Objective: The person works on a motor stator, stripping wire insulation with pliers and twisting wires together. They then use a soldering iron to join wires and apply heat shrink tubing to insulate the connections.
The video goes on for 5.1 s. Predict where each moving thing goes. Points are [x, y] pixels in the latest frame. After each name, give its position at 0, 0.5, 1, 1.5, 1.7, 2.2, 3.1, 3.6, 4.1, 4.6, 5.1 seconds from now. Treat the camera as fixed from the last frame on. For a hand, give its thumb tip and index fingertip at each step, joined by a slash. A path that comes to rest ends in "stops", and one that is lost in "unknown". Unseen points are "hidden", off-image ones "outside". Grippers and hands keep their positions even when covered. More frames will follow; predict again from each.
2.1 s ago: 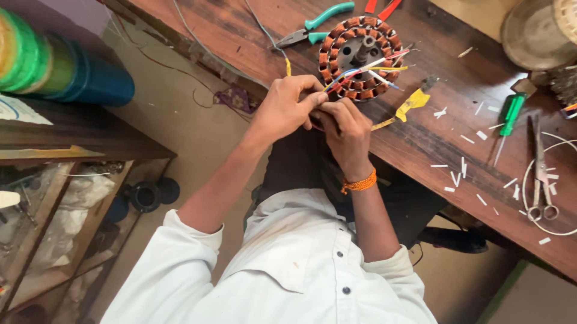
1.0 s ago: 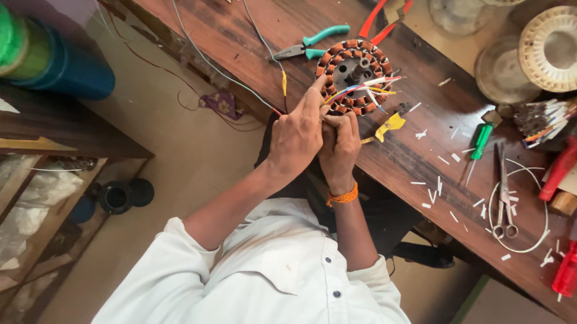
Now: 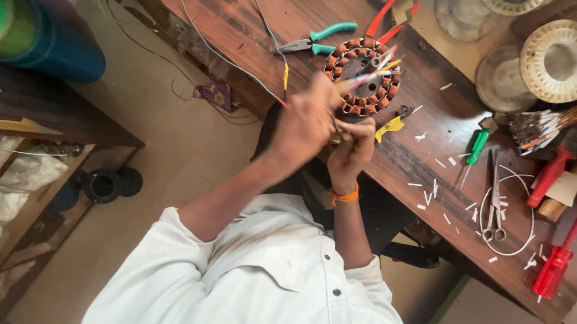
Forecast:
copper-wound motor stator: [362, 76] [350, 75] [357, 78] [361, 79] [362, 76] [362, 76] [362, 76] [362, 76] [367, 88] [430, 145] [437, 147]
bunch of red, yellow and blue wires with white sleeves: [365, 78] [343, 62] [365, 72] [350, 81] [342, 74] [348, 64] [341, 108] [328, 82] [343, 74] [395, 128] [395, 134]
left hand: [336, 91]/[326, 89] [345, 84]/[325, 32] [358, 82]/[356, 61] [336, 82]/[365, 37] [303, 90]/[318, 50] [312, 56]/[333, 12] [332, 112]/[331, 106] [304, 57]/[316, 47] [356, 76]/[353, 43] [401, 134]/[398, 122] [383, 133]/[384, 109]
right hand: [347, 126]/[345, 131] [318, 124]/[320, 110] [314, 117]/[314, 110] [312, 122]/[310, 114] [312, 125]/[307, 118] [373, 140]/[370, 134] [361, 125]/[368, 111] [396, 110]/[402, 94] [476, 174]/[476, 164] [470, 210]/[470, 200] [459, 206]/[459, 198]

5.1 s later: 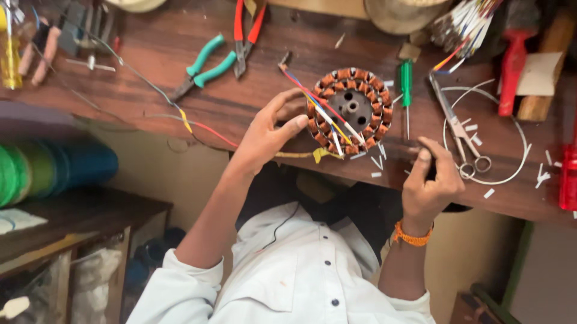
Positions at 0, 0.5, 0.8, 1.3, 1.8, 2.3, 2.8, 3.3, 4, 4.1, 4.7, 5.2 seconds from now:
bunch of red, yellow and blue wires with white sleeves: [323, 110] [325, 126] [321, 129] [318, 124] [321, 132] [326, 127] [294, 127] [297, 133] [295, 140] [297, 139] [336, 137] [340, 135]
left hand: [305, 117]/[303, 90] [284, 108]/[297, 92] [295, 121]/[305, 113] [276, 115]/[282, 88] [285, 133]/[287, 107] [277, 125]/[284, 99] [286, 131]/[285, 114] [280, 128]/[283, 123] [289, 143]/[292, 134] [292, 142]/[293, 135] [291, 142]/[290, 138] [286, 152]/[287, 150]
right hand: [427, 147]/[423, 139] [426, 144]/[428, 133] [433, 153]/[440, 140] [430, 143]/[431, 132] [430, 152]/[425, 141] [435, 160]/[428, 151] [299, 137]/[295, 121] [316, 123]/[310, 111] [294, 135]/[292, 129] [293, 134]/[291, 132] [297, 135]/[296, 131] [308, 145]/[308, 137]

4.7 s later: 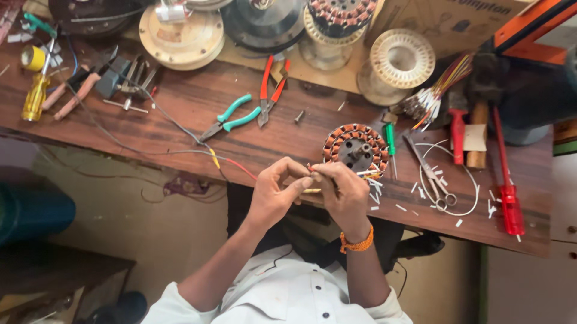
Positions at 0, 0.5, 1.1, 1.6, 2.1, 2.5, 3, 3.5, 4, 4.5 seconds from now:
bunch of red, yellow and blue wires with white sleeves: [347, 176] [352, 172] [353, 170] [355, 169] [359, 171] [360, 170] [362, 168] stops
left hand: [308, 180]/[306, 177] [310, 186]/[313, 183] [311, 182]/[311, 180] [310, 174]/[310, 170] [302, 189]/[309, 183] [308, 195]/[308, 186] [318, 177]/[310, 190] [303, 187]/[309, 182] [320, 176]/[318, 167] [315, 177]/[316, 175]
right hand: [317, 172]/[318, 169] [324, 182]/[325, 175] [322, 181]/[325, 174] [320, 178]/[324, 175] [318, 185]/[323, 182] [318, 180]/[319, 176] [323, 179]/[323, 174] [327, 181]/[325, 175] [329, 170]/[329, 167] [326, 178]/[328, 169]

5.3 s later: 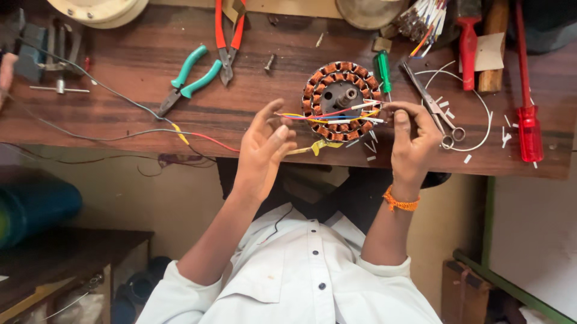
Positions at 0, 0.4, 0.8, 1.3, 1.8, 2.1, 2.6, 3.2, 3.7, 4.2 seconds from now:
bunch of red, yellow and blue wires with white sleeves: [334, 117] [339, 114] [342, 120] [338, 134] [318, 144] [318, 146] [322, 148] [325, 147] [335, 153] [337, 152]
left hand: [284, 131]/[282, 108] [293, 115]/[301, 104] [316, 125]/[309, 111] [324, 143]/[315, 130] [310, 127]/[302, 117] [311, 133]/[308, 121] [312, 136]/[310, 123] [295, 137]/[300, 132] [306, 147]/[312, 144] [304, 150]/[313, 148]
right hand: [399, 109]/[392, 107] [394, 122]/[388, 118] [387, 118]/[384, 113] [373, 124]/[375, 116] [353, 145]/[353, 139] [340, 133]/[344, 118] [335, 142]/[339, 135] [331, 141]/[339, 128] [344, 137]/[348, 131] [346, 136]/[352, 124]

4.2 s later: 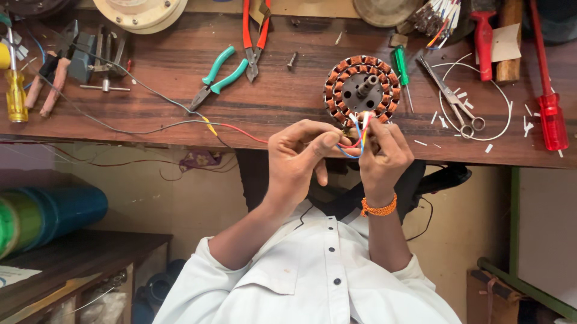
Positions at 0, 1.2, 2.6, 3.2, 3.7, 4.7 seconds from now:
bunch of red, yellow and blue wires with white sleeves: [358, 140] [345, 105] [331, 126] [341, 129] [335, 132] [342, 136]
left hand: [328, 134]/[336, 133] [353, 122]/[362, 107] [352, 114]/[357, 105] [355, 116]/[355, 110] [343, 124]/[346, 102] [349, 124]/[343, 119]
right hand: [366, 128]/[371, 115] [377, 117]/[385, 105] [364, 115]/[369, 107] [361, 119]/[369, 103] [365, 115]/[369, 110] [355, 123]/[361, 113]

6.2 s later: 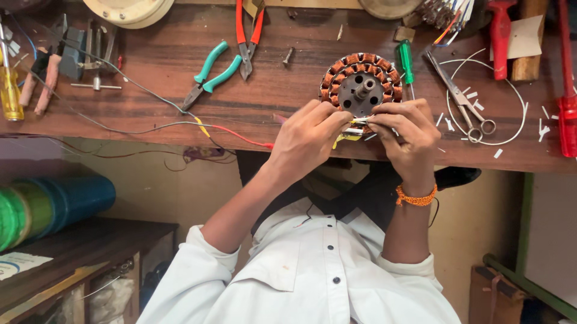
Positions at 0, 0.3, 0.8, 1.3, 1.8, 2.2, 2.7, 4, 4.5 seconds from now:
bunch of red, yellow and blue wires with white sleeves: [344, 130] [346, 130] [344, 128] [351, 132] [344, 129] [345, 131] [328, 132] [342, 134] [341, 134]
left hand: [345, 127]/[348, 116] [346, 123]/[347, 111] [343, 126]/[348, 110] [347, 128]/[358, 117] [339, 127]/[345, 116] [343, 126]/[346, 119] [338, 141]/[336, 114] [341, 130]/[341, 123] [343, 131]/[341, 120]
right hand: [370, 124]/[373, 114] [360, 122]/[369, 112] [360, 120]/[366, 113] [364, 116]/[368, 106] [358, 120]/[363, 111] [358, 126]/[361, 116] [353, 125]/[355, 115] [357, 124]/[364, 117] [355, 122]/[362, 115]

